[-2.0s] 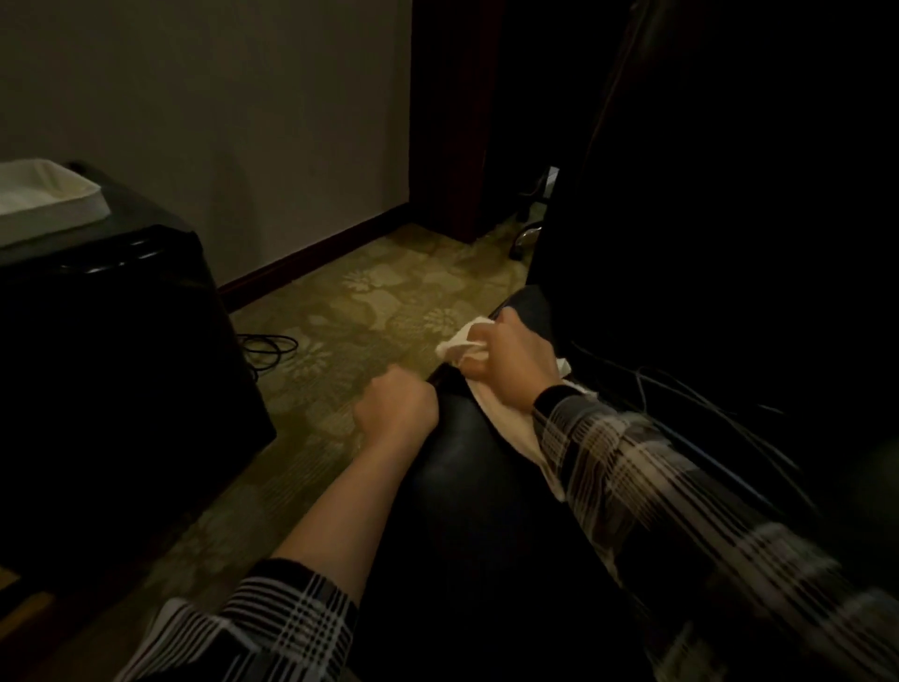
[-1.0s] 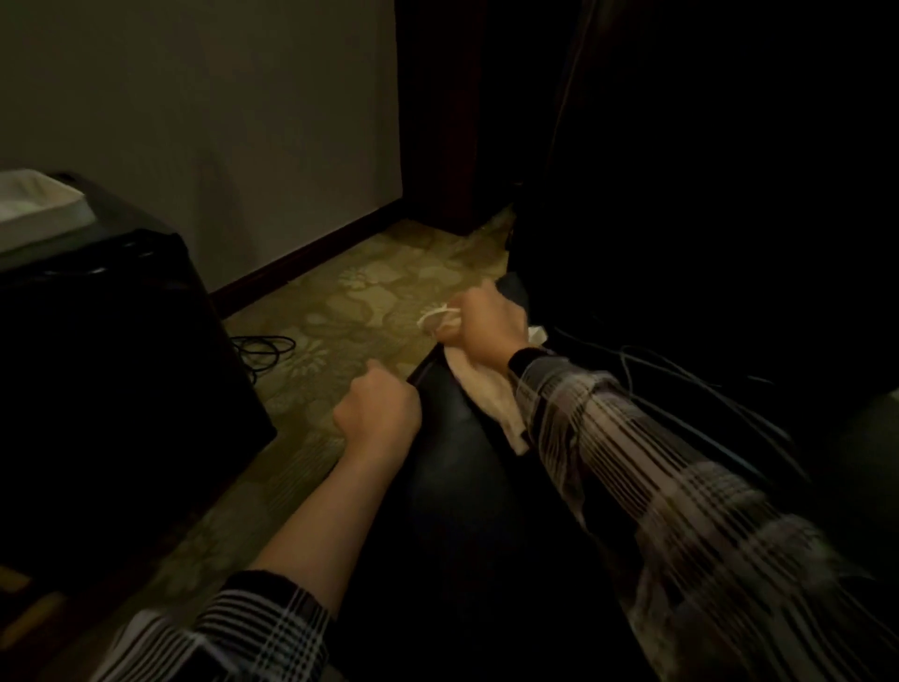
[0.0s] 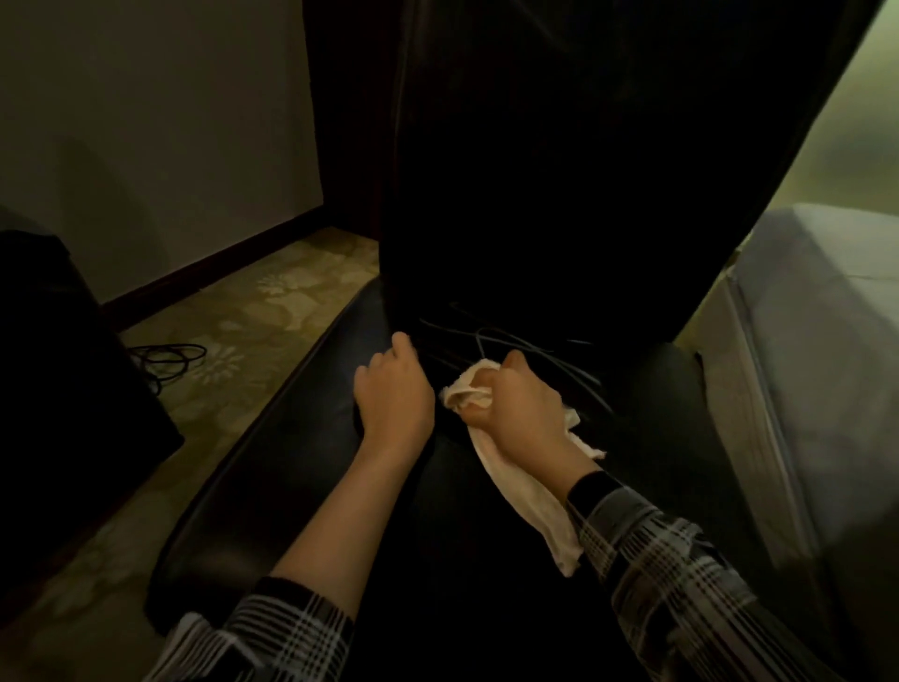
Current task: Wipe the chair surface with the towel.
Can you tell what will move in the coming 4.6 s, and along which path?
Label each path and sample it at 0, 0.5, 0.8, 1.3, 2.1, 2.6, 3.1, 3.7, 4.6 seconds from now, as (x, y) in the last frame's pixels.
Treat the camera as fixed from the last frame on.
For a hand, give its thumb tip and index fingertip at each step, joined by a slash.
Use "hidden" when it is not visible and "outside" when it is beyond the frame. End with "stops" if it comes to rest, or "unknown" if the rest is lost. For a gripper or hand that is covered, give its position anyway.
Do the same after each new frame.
white towel: (511, 458) (498, 439) (487, 385) (489, 385) (470, 375) (511, 405) (584, 426) (630, 364) (505, 474)
black leather office chair with white marks: (534, 337) (526, 331) (520, 330) (512, 329) (541, 313) (590, 353) (629, 383) (675, 412) (666, 455)
left hand: (405, 357)/(406, 349) (400, 367)/(408, 355) (402, 366)/(410, 358) (402, 373)/(410, 360) (375, 303)/(375, 292) (443, 355)/(412, 327) (449, 340)/(436, 318) (471, 337)/(476, 317) (446, 414)/(440, 369)
right hand: (458, 403)/(467, 387) (452, 382)/(467, 367) (449, 338)/(463, 322) (445, 348)/(457, 330) (429, 320)/(440, 310) (464, 332)/(479, 336) (558, 335)/(567, 347) (654, 305)/(701, 278) (474, 483)/(484, 431)

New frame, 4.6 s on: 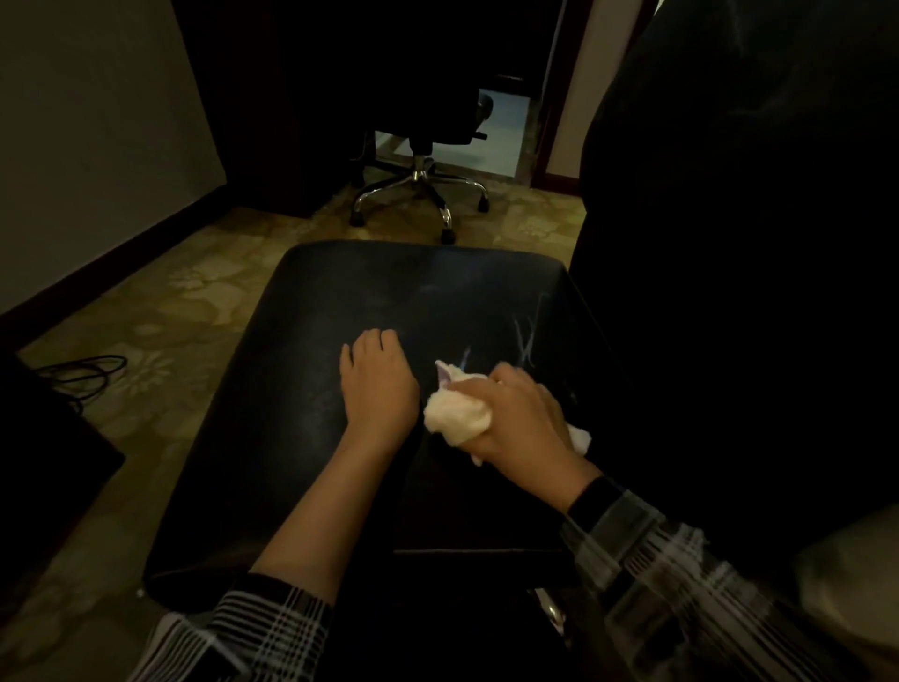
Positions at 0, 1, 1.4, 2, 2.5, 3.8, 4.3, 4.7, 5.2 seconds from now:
white towel: (466, 413) (451, 360) (462, 385) (465, 383) (493, 420) (570, 362) (509, 302) (508, 308) (501, 314)
black leather office chair with white marks: (597, 373) (584, 363) (592, 367) (591, 370) (602, 369) (629, 353) (591, 327) (577, 318) (573, 318)
left hand: (404, 373)/(391, 333) (385, 338)/(382, 326) (384, 337)/(382, 329) (402, 347)/(387, 333) (425, 362)/(411, 321) (511, 352)/(489, 334) (474, 309)/(456, 279) stops
right hand: (440, 426)/(442, 380) (418, 378)/(455, 333) (442, 395)/(455, 360) (448, 392)/(462, 359) (470, 432)/(484, 393) (552, 368)/(574, 343) (496, 311)/(515, 288) (494, 313)/(511, 291) (486, 321)/(501, 298)

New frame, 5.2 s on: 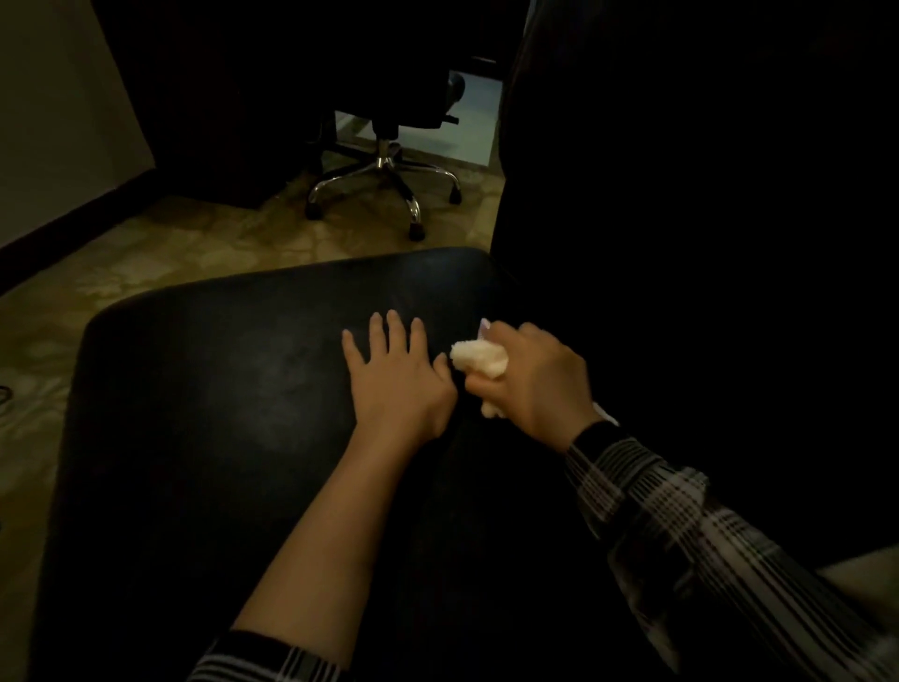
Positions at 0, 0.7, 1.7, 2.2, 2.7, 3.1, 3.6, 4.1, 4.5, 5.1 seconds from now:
white towel: (482, 360) (465, 339) (423, 225) (387, 238) (382, 243) (417, 275) (520, 312) (588, 412) (631, 479) (641, 465)
black leather office chair with white marks: (576, 366) (571, 333) (515, 314) (524, 323) (536, 325) (560, 328) (602, 344) (601, 374) (618, 409) (628, 374)
left hand: (441, 346)/(416, 306) (382, 286)/(367, 276) (338, 263)/(335, 266) (338, 274)/(345, 264) (333, 260)/(344, 240) (364, 291)/(346, 259) (487, 344)/(455, 302) (504, 358)/(468, 317) (547, 438)/(521, 382) (612, 499)/(574, 426)
right hand: (462, 372)/(481, 337) (449, 344)/(464, 305) (413, 226)/(429, 224) (379, 235)/(396, 228) (371, 240)/(388, 232) (403, 285)/(419, 265) (507, 320)/(523, 300) (574, 422)/(591, 392) (618, 492)/(642, 455) (618, 497)/(650, 442)

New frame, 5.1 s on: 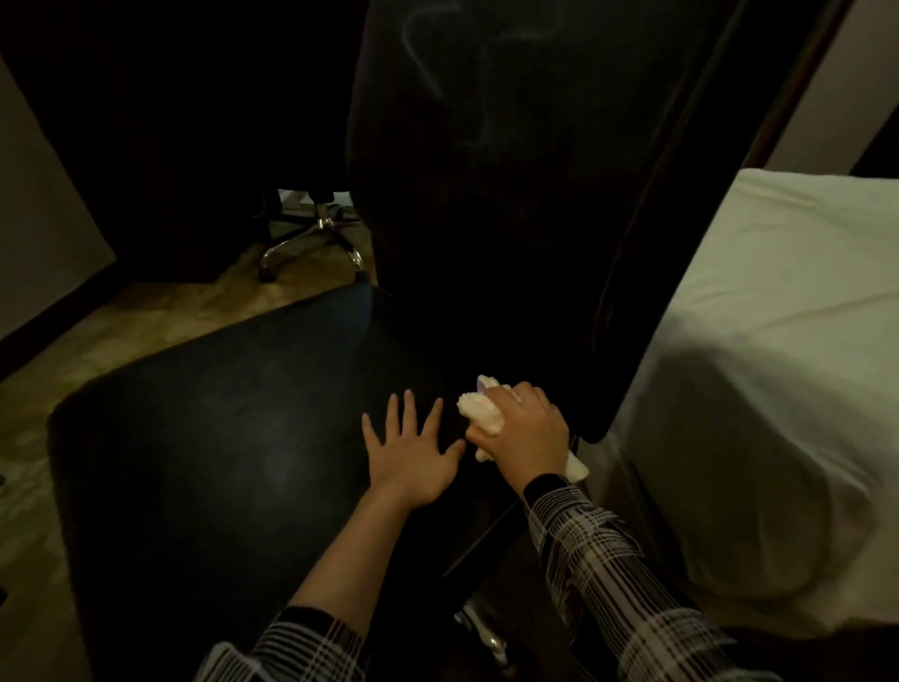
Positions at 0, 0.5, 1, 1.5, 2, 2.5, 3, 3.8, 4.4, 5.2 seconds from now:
white towel: (483, 412) (527, 236) outside outside outside outside outside hidden hidden outside
black leather office chair with white marks: (464, 352) (419, 210) outside outside outside outside outside outside outside outside
left hand: (462, 437)/(439, 395) (427, 333)/(425, 334) outside outside outside outside outside unknown
right hand: (470, 436)/(488, 396) (505, 222)/(517, 243) outside outside outside outside outside unknown

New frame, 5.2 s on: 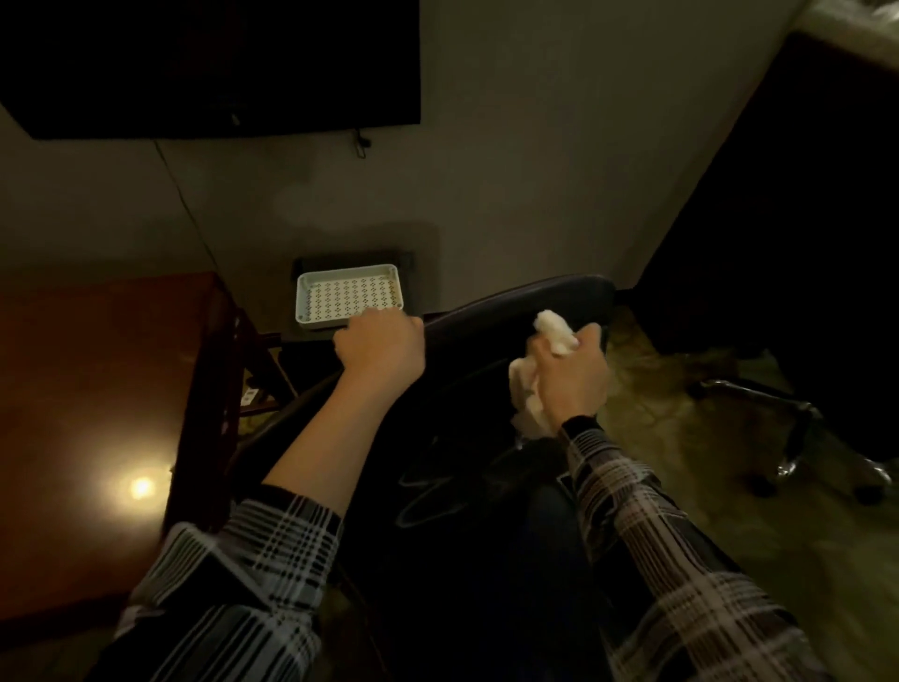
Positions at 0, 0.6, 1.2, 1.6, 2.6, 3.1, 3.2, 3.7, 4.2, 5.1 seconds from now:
white towel: (538, 368) (562, 326) (510, 318) (369, 346) outside outside outside outside outside outside
black leather office chair with white marks: (457, 492) (480, 467) (445, 491) (399, 565) outside outside outside outside outside outside
left hand: (406, 312)/(392, 330) (465, 290)/(451, 287) (400, 306)/(391, 295) (292, 380)/(314, 400) outside/(21, 620) outside outside outside outside unknown
right hand: (540, 336)/(564, 342) (550, 319)/(566, 327) (535, 271)/(543, 283) (345, 352)/(367, 320) outside/(156, 681) outside outside outside outside outside

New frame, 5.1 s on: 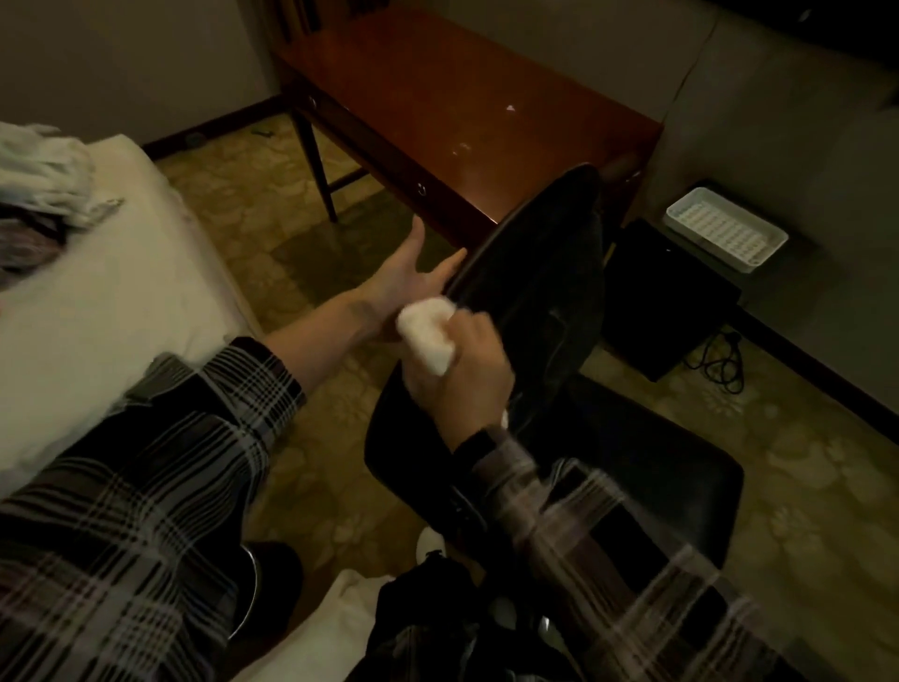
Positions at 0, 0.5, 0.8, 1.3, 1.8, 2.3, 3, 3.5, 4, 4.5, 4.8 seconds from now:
white towel: (428, 340) (421, 354) (406, 435) (397, 461) (390, 484) (430, 468) (454, 460) (471, 506) (453, 500) (441, 503) (446, 547)
black leather office chair with white marks: (541, 401) (538, 424) (534, 429) (531, 431) (528, 438) (537, 445) (532, 424) (560, 460) (540, 475) (533, 505) (536, 545)
left hand: (417, 213)/(470, 259) (402, 264)/(450, 296) (402, 279)/(431, 300) (452, 334)/(440, 289) (439, 322)/(427, 284) (445, 322)/(437, 283) (447, 339)/(435, 301) (436, 430)/(400, 368) (424, 418)/(398, 368) (386, 424)/(389, 386) (400, 452)/(394, 417)
right hand: (407, 349)/(438, 335) (396, 361)/(433, 349) (377, 434)/(414, 426) (374, 470)/(417, 456) (360, 498)/(404, 484) (408, 457)/(444, 458) (436, 455)/(460, 443) (452, 513)/(475, 485) (430, 496)/(459, 479) (421, 507)/(445, 483) (426, 554)/(450, 529)

